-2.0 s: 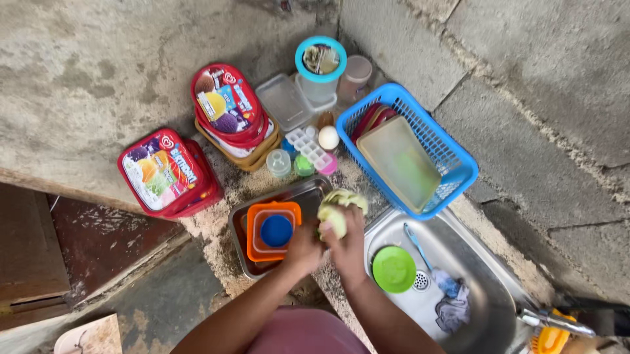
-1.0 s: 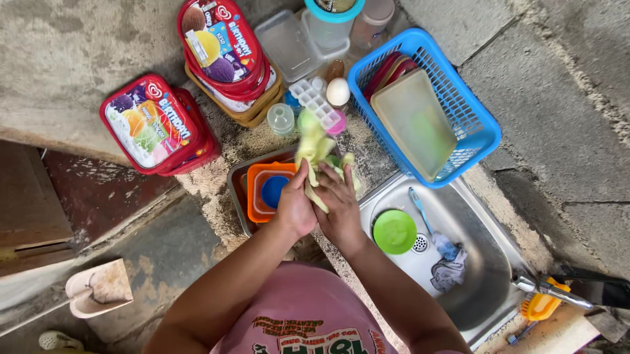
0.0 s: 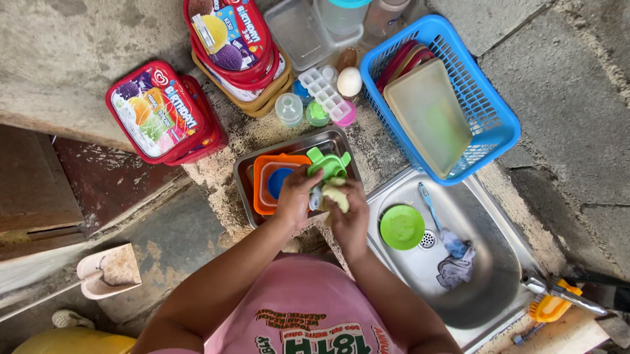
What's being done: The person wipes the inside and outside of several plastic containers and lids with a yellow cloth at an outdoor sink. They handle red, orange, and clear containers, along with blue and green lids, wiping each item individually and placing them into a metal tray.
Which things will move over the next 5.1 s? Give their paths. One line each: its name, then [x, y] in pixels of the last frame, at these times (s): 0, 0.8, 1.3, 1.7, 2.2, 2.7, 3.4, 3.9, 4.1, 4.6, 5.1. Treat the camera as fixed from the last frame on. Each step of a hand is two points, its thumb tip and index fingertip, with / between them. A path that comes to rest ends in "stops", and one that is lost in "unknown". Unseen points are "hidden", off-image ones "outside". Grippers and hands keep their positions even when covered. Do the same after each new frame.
yellow cloth: [336, 195] [360, 168] [417, 181] [440, 221] [431, 177] [367, 163] [372, 174] [299, 158] [357, 136] [273, 169] [289, 136]
small round green lid with tabs: [328, 166] [346, 206] [333, 181] stops
large translucent beige square lid: [428, 118] [428, 118] [428, 118] [443, 105] [413, 74] [369, 156] [341, 192] [347, 179] [329, 191] [308, 99] [317, 118]
left hand: [322, 170]/[325, 171] [342, 207]/[338, 205] [364, 158]/[372, 137] [419, 115]/[421, 114] [376, 117]/[376, 87] [351, 187]/[358, 169] [334, 213]/[350, 184] [307, 218]/[321, 188] [305, 218]/[312, 195] [245, 121]/[283, 126] [257, 159]/[291, 140]
right hand: [332, 196]/[332, 187] [370, 150]/[371, 149] [437, 181]/[432, 182] [454, 216]/[450, 218] [422, 196]/[429, 181] [380, 132]/[392, 99] [354, 182]/[357, 151] [308, 163]/[305, 138] [331, 109]/[340, 91] [277, 181]/[269, 143] [296, 158]/[293, 130]

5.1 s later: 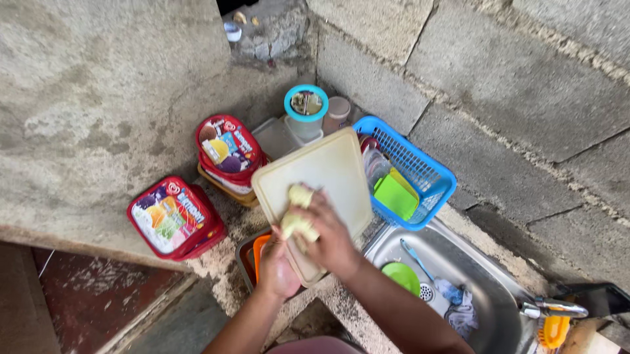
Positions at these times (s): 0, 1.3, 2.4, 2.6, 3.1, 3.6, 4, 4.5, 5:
yellow cloth: [298, 213] [313, 250] [333, 190] [278, 234] [254, 266] [353, 244] [358, 262] [365, 267] [381, 272]
large translucent beige square lid: [315, 202] [321, 261] [302, 262] [284, 249] [289, 267] [214, 237] [292, 242] [289, 255] [279, 256]
left hand: [274, 237]/[298, 220] [308, 307]/[313, 275] [284, 295]/[283, 270] [267, 286]/[268, 269] [259, 300]/[263, 280] [208, 280]/[208, 262] [264, 275]/[252, 267] [265, 280]/[236, 268] [310, 245]/[303, 224]
right hand: [305, 229]/[301, 208] [309, 271]/[304, 243] [327, 188]/[325, 172] [275, 267]/[273, 232] [266, 288]/[257, 271] [344, 214]/[345, 209] [341, 248]/[345, 242] [350, 253]/[360, 251] [378, 260]/[383, 255]

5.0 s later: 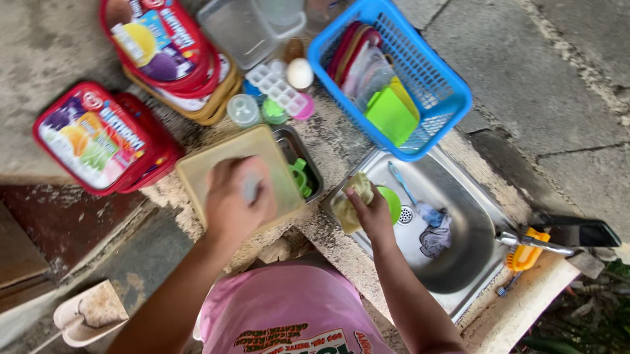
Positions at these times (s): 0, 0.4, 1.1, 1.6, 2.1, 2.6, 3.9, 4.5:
yellow cloth: [352, 202] [427, 215] [441, 185] [353, 179] [353, 203] [350, 190] [353, 189] [410, 191]
green rectangular lid: [391, 117] [399, 122] [374, 167] [338, 152] [335, 165] [330, 182] [336, 188] [329, 174]
left hand: [265, 183]/[254, 157] [392, 115]/[397, 105] [370, 160]/[381, 148] [331, 203]/[346, 157] [309, 165]/[340, 162] [308, 174]/[348, 169] [335, 225]/[341, 182] [331, 219]/[295, 152]
right hand: [350, 190]/[355, 181] [450, 211]/[445, 195] [464, 205]/[454, 182] [340, 205]/[339, 185] [335, 215]/[338, 204] [341, 196]/[347, 186] [353, 164]/[356, 163] [426, 197]/[430, 179]

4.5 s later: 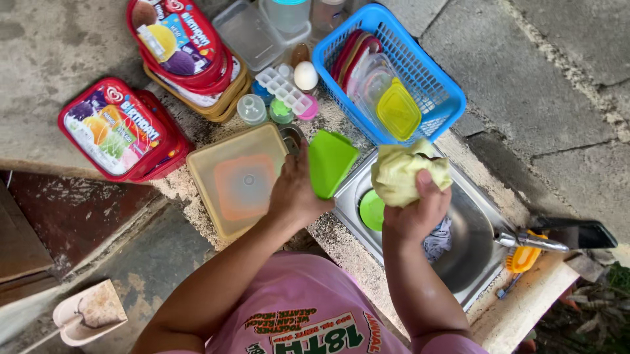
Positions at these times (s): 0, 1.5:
yellow cloth: [406, 172] [331, 174]
green rectangular lid: [331, 162] [340, 143]
left hand: [332, 205]/[299, 142] [327, 168]/[337, 161]
right hand: [421, 176]/[424, 160] [330, 182]/[332, 159]

